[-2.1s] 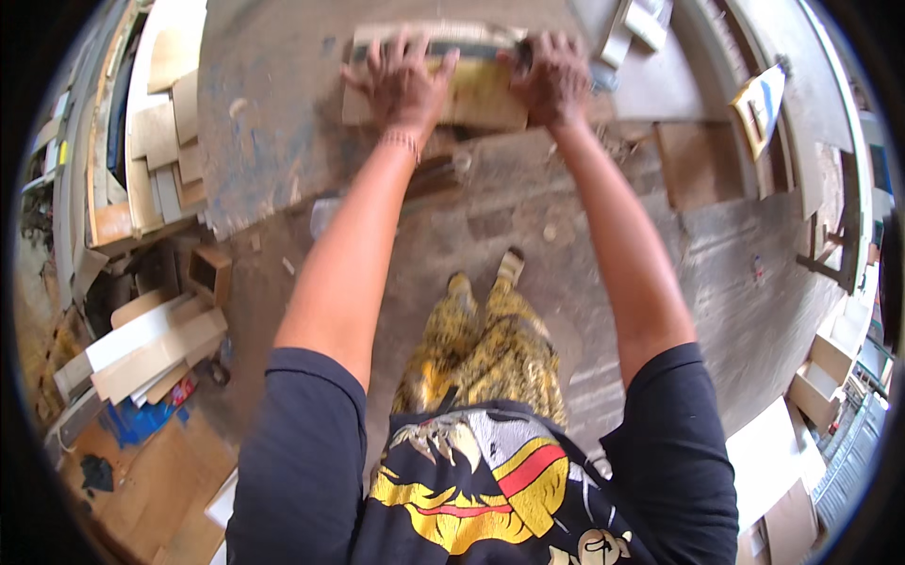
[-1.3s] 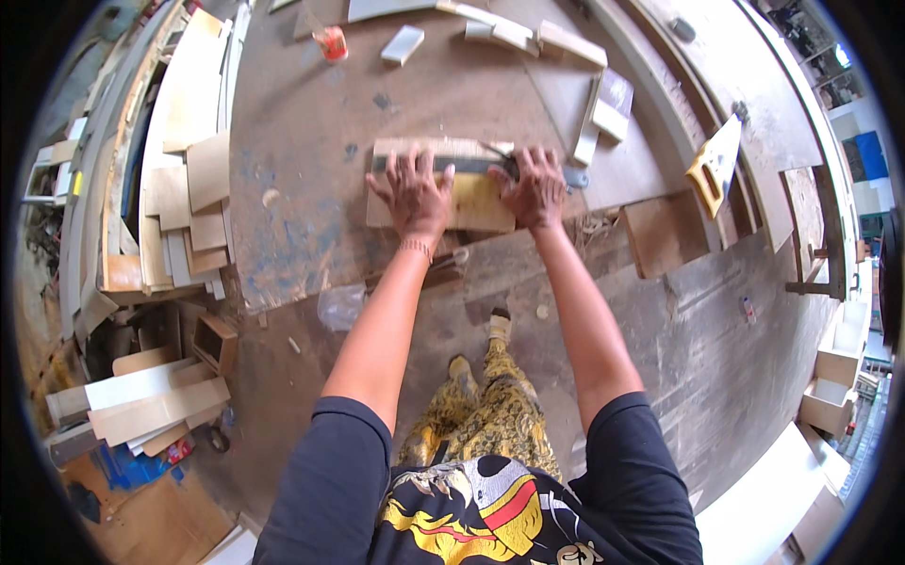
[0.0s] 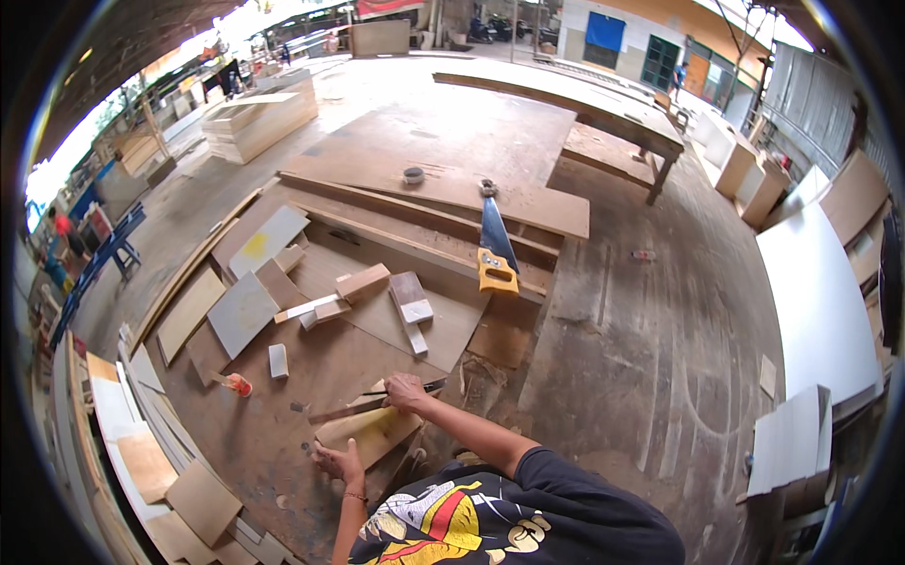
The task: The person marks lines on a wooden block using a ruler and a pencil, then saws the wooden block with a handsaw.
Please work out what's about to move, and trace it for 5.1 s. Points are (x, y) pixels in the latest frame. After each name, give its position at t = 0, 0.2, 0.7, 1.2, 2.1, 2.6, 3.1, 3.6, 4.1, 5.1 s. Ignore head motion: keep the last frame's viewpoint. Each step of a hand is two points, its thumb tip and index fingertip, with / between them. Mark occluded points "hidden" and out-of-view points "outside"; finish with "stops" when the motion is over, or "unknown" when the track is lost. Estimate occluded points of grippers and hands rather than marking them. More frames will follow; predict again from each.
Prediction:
flat rectangular wooden block: (365, 429) (365, 432) (364, 428) (363, 425) (348, 417) stops
dark metal ruler: (376, 403) (356, 393) (399, 382) (402, 377) (363, 426) stops
black pencil: (382, 393) (391, 391) (417, 386) (419, 382) (382, 412) (391, 399) (388, 403) (389, 404) (397, 424) (377, 446)
left hand: (349, 445)/(310, 443) (344, 441)/(311, 436) (319, 444)/(297, 430) (309, 425)/(302, 418) (345, 412)/(331, 394) (373, 434)/(344, 402) (371, 455)/(349, 408) stops
right hand: (384, 406)/(392, 395) (378, 405)/(390, 393) (398, 388)/(406, 391) (406, 387)/(410, 389) (377, 424)/(377, 427) (389, 410)/(389, 409) (387, 413)/(387, 410) (386, 415)/(387, 411) (388, 440)/(400, 442) (386, 464)/(393, 447)

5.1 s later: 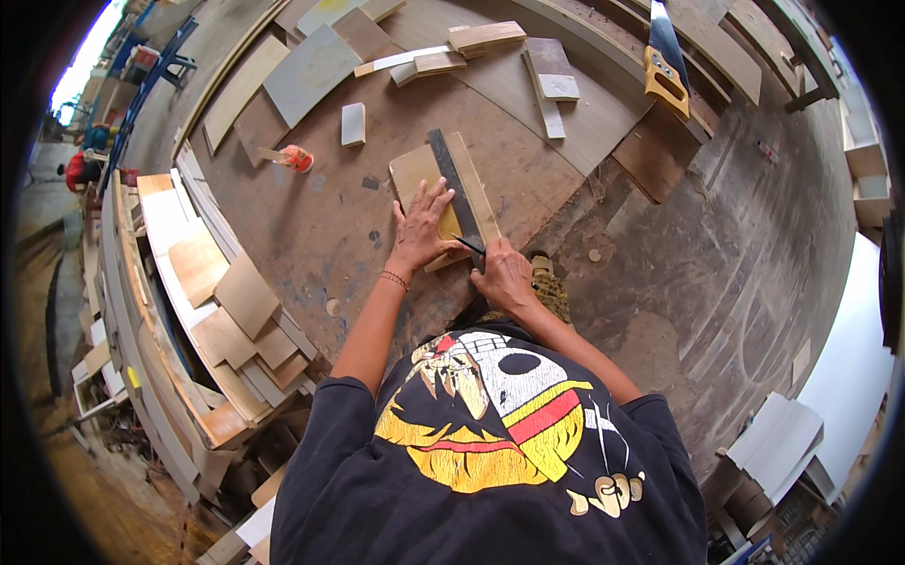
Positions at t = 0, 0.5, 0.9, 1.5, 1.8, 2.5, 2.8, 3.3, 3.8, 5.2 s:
black pencil: (471, 246) (469, 247) (469, 247) (470, 247) (487, 239) (507, 230) stops
right hand: (477, 272)/(490, 252) (477, 274)/(490, 256) (477, 273)/(490, 257) (477, 273)/(490, 257) (491, 262)/(500, 257) (497, 256)/(510, 255) stops

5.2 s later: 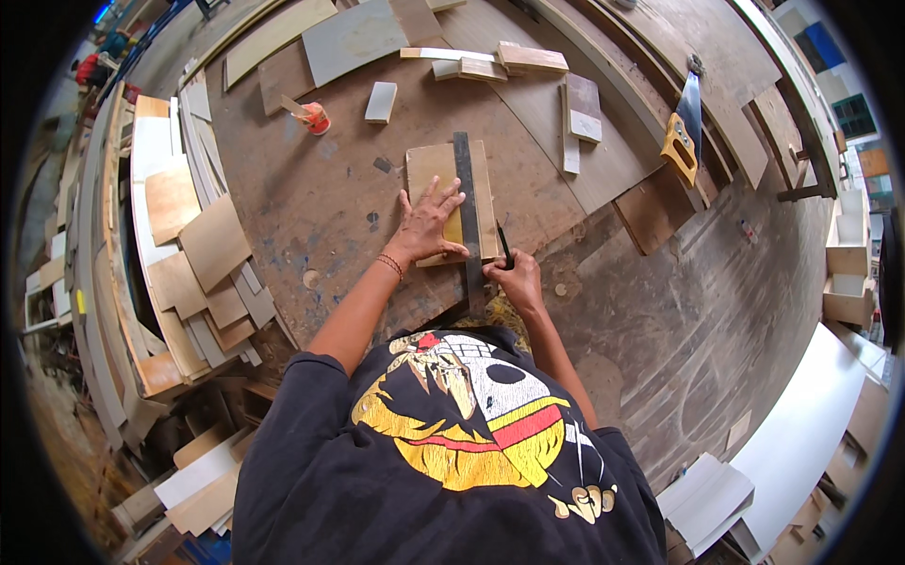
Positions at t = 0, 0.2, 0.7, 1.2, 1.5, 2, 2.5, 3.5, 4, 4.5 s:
black pencil: (505, 246) (505, 245) (504, 244) (506, 242) (505, 243) (509, 208) (490, 189) (484, 184) (497, 168) (507, 251)
right hand: (489, 268)/(499, 269) (489, 268)/(499, 269) (487, 267)/(499, 269) (488, 267)/(500, 269) (488, 267)/(499, 269) (515, 219)/(514, 210) (494, 198)/(491, 185) (479, 189)/(483, 187) (486, 168)/(487, 171) (496, 256)/(498, 255)

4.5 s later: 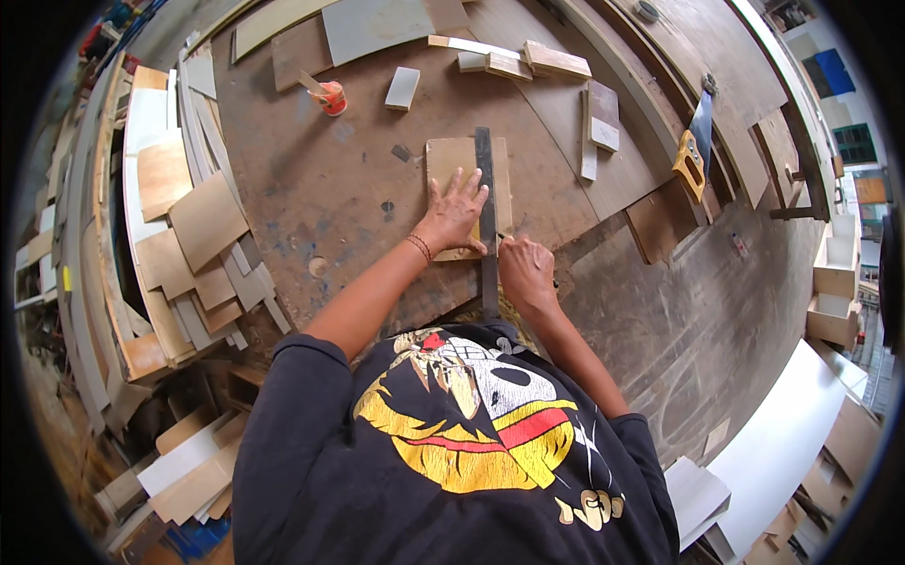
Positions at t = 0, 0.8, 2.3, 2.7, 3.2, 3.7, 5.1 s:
dark metal ruler: (488, 220) (487, 219) hidden (481, 217) (475, 215) stops
black pencil: (520, 250) (518, 274) (515, 241) (510, 279) (466, 276) (461, 277) (470, 275)
right hand: (510, 254)/(511, 253) (508, 275)/(510, 277) (502, 241)/(503, 246) (500, 286)/(515, 280) (465, 296)/(482, 274) stops

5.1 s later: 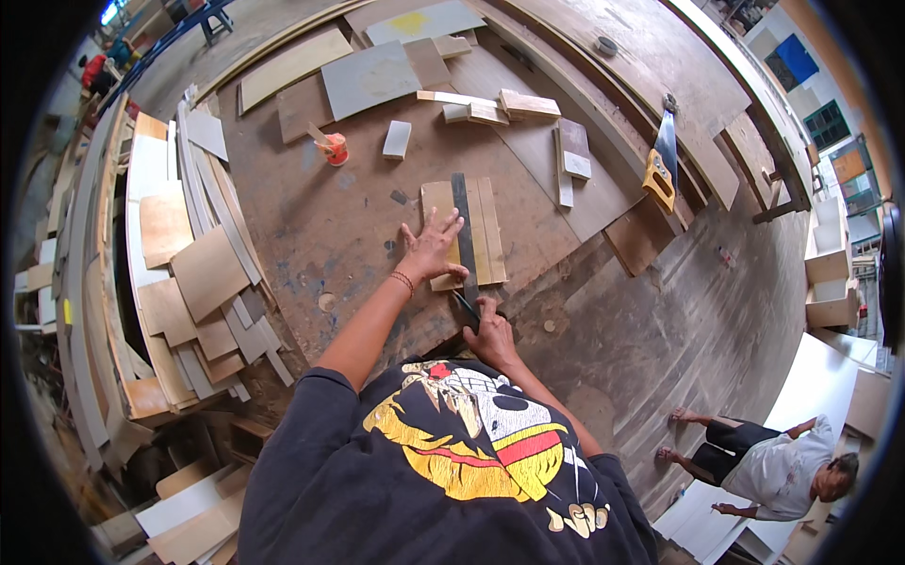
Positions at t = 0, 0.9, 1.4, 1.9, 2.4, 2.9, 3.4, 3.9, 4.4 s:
black pencil: (468, 307) (468, 306) (467, 306) (467, 305) (467, 305) (463, 307) (469, 306) (498, 248) (493, 215)

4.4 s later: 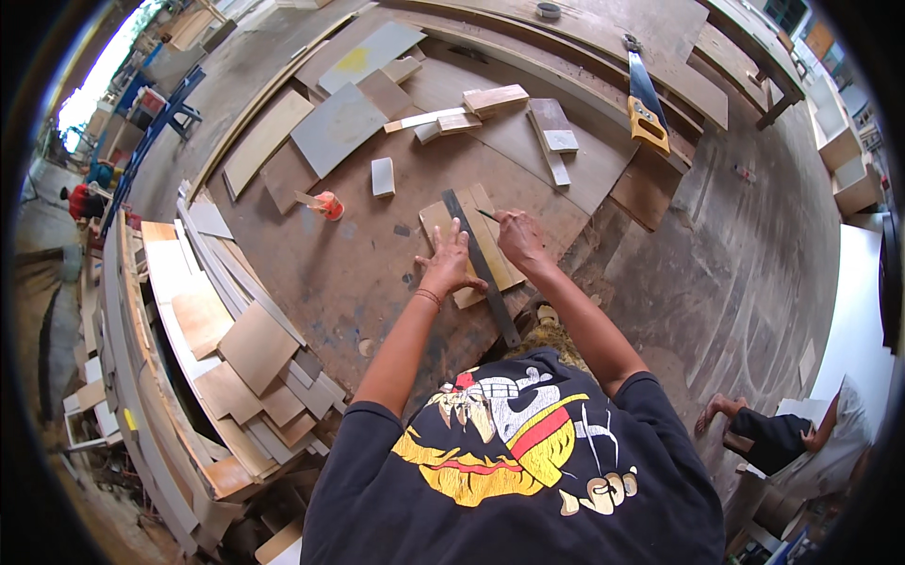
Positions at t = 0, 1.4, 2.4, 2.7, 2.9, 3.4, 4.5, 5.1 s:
black pencil: (495, 218) (479, 197) (487, 209) (504, 247) (512, 278) (526, 282) (502, 194) (511, 221)
right hand: (502, 222)/(497, 222) (470, 197)/(479, 207) (464, 218)/(468, 218) (491, 256)/(495, 257) (503, 286)/(508, 286) (517, 286)/(518, 289) (476, 210)/(489, 213) (492, 238)/(501, 240)

